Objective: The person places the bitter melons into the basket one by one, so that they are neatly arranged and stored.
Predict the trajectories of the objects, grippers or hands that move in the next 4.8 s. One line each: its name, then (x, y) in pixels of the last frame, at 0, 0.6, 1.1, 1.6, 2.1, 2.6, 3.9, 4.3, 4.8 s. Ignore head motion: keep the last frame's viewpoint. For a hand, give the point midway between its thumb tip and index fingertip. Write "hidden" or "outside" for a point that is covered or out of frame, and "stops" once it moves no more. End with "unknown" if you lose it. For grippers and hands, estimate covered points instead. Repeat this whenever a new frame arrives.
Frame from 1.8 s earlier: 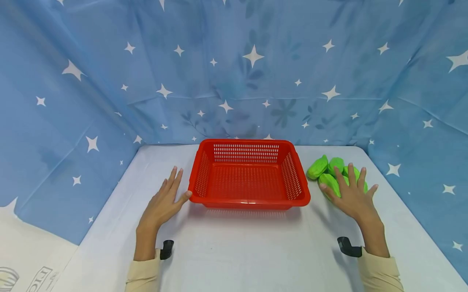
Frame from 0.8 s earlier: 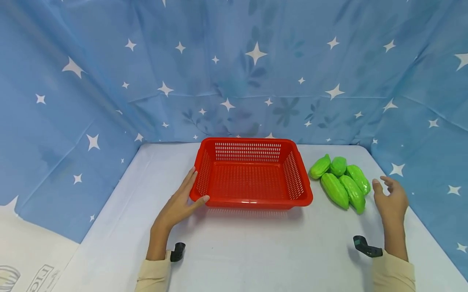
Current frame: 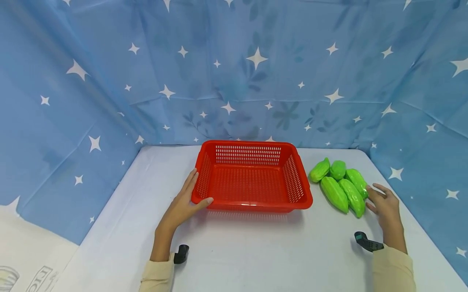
green bitter melon: (357, 182) (358, 182) (358, 182) (367, 183) (375, 179) (371, 168) (301, 156) (288, 156) (284, 152)
right hand: (377, 185) (372, 189) (374, 191) (380, 190) (384, 187) (378, 176) (318, 155) (305, 150) (293, 138)

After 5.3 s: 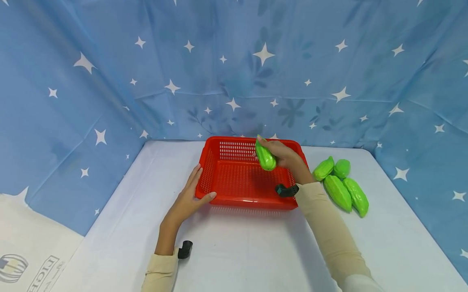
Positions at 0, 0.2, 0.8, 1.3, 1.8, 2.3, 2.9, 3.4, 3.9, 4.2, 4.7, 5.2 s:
green bitter melon: (265, 156) (257, 157) (235, 161) (229, 168) (225, 171) (220, 171) stops
right hand: (261, 143) (252, 147) (233, 155) (231, 165) (228, 167) (224, 167) (225, 167) (226, 167) (230, 164) (233, 161) (245, 146) (285, 128)

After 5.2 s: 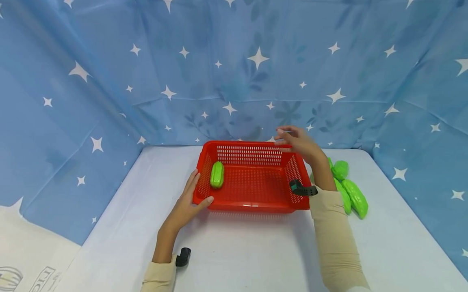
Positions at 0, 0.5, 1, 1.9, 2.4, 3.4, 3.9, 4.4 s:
green bitter melon: (355, 198) (355, 198) (355, 198) (355, 198) (353, 196) (358, 187) (359, 181) (346, 172)
right hand: (281, 131) (345, 144) (378, 178) (367, 190) (363, 190) (369, 181) (370, 175) (361, 163)

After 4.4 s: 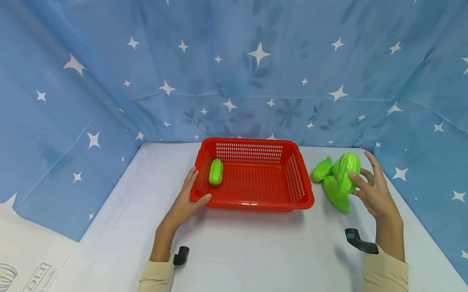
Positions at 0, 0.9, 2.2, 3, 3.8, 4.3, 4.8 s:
green bitter melon: (348, 174) (335, 163) (305, 156) (283, 150) (250, 151) (239, 161) (235, 168)
right hand: (362, 163) (337, 164) (309, 151) (288, 142) (253, 147) (241, 159) (238, 163)

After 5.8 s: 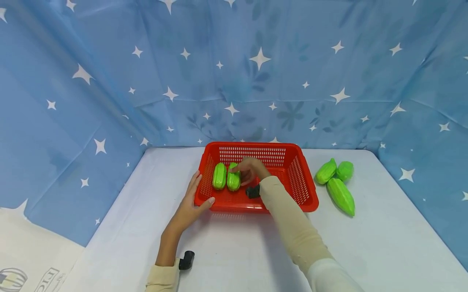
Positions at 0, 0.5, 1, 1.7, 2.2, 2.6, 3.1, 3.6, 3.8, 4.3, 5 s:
right hand: (236, 172) (236, 173) (236, 172) (237, 172) (237, 173) (239, 170) (249, 160) (271, 149) (292, 143) (355, 154) (354, 184)

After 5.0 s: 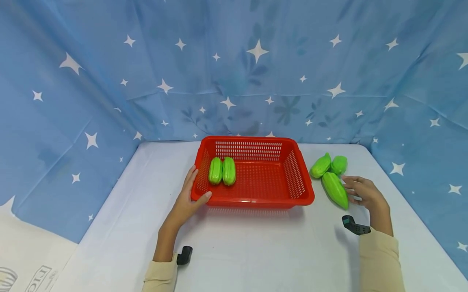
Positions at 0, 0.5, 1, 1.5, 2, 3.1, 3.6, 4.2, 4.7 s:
green bitter melon: (335, 190) (335, 190) (335, 190) (338, 194) (339, 185) (338, 171) (339, 166) (341, 161) (338, 157)
right hand: (349, 178) (342, 183) (341, 187) (344, 189) (345, 178) (354, 164) (353, 163) (352, 161) (348, 158)

